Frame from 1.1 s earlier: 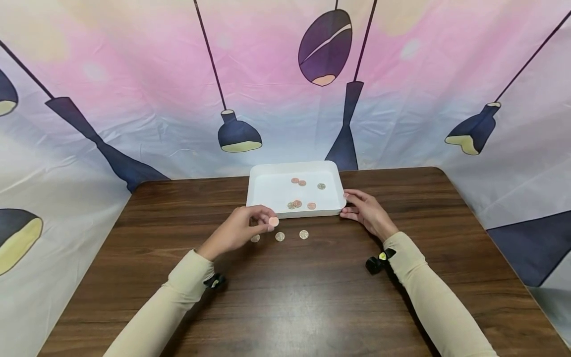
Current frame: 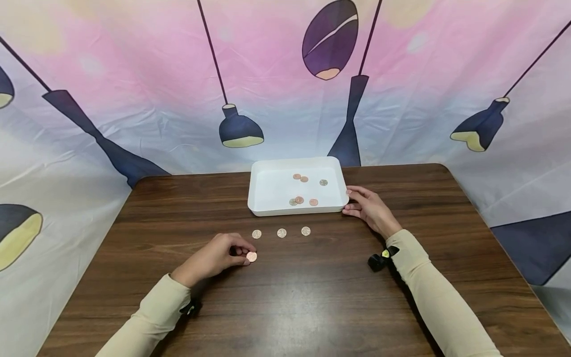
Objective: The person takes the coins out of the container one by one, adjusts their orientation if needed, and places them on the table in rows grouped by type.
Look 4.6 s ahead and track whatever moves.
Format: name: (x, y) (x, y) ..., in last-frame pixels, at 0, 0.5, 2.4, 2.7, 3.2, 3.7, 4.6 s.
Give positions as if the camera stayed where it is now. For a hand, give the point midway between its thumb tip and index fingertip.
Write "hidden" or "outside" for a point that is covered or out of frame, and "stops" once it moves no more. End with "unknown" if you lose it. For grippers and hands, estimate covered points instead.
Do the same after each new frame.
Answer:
left hand: (245, 259) (244, 259) (289, 166) (288, 170) (290, 175) stops

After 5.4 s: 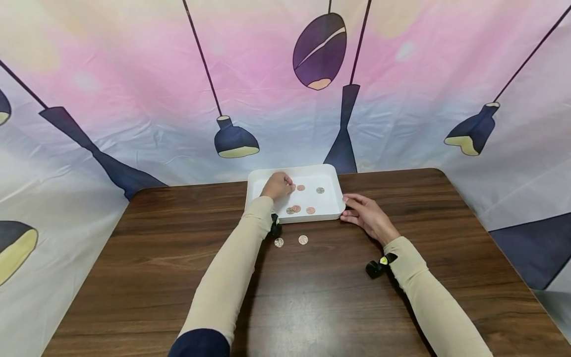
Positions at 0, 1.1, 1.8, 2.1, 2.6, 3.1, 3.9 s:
copper coin: (293, 187) (291, 190) (289, 188) (285, 200) (272, 219) (275, 245) (277, 268)
left hand: (286, 187) (285, 190) (285, 189) (282, 202) (268, 222) (270, 251) (272, 273)

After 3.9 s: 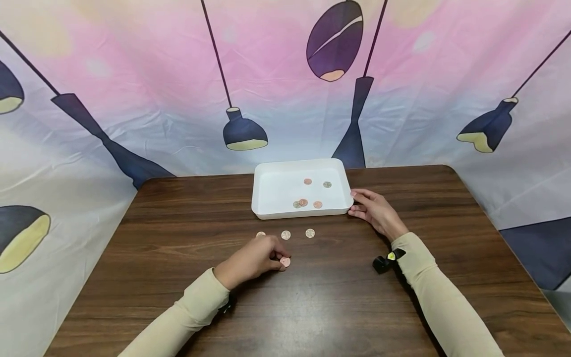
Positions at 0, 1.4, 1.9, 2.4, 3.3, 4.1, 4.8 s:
left hand: (279, 265) (270, 224) (243, 193) (245, 196) stops
right hand: (345, 192) (346, 192) (346, 192) (345, 192) (320, 172) (299, 181) (299, 184)

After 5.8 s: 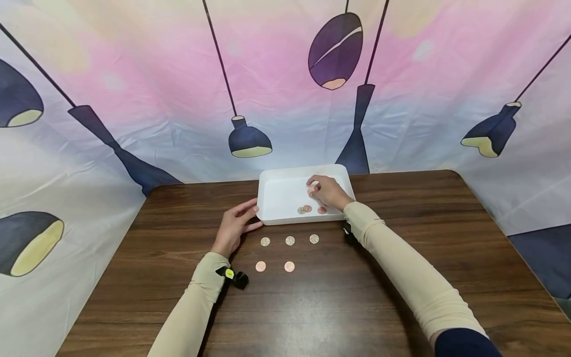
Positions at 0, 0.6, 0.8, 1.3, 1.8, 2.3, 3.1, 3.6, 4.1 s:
copper coin: (311, 188) (310, 191) (309, 191) (309, 187) (317, 194) (321, 220) (317, 261) stops
right hand: (301, 190) (301, 191) (300, 191) (300, 189) (310, 195) (314, 222) (310, 261) (311, 263) (310, 244)

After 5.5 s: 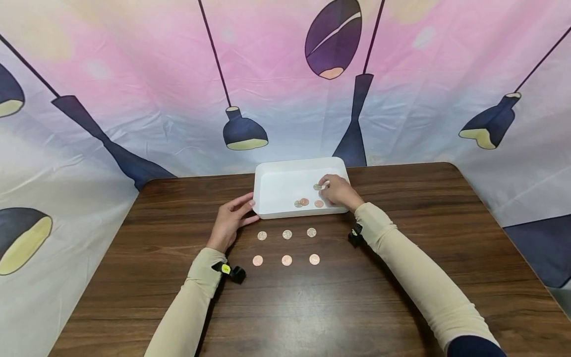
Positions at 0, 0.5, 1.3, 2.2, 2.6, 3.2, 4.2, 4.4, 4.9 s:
silver coin: (318, 186) (315, 189) (313, 189) (313, 192) (318, 193) (332, 218) (334, 228) stops
right hand: (313, 189) (310, 189) (309, 189) (305, 192) (313, 191) (325, 219) (328, 231) stops

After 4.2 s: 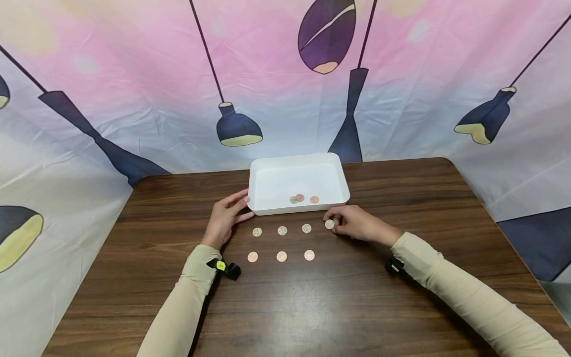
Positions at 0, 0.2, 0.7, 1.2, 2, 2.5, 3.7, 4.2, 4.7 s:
copper coin: (314, 199) (314, 199) (314, 199) (314, 199) (314, 199) (311, 196) (306, 193) stops
right hand: (323, 227) (322, 226) (324, 227) (326, 221) (309, 199) (302, 197) (300, 193) stops

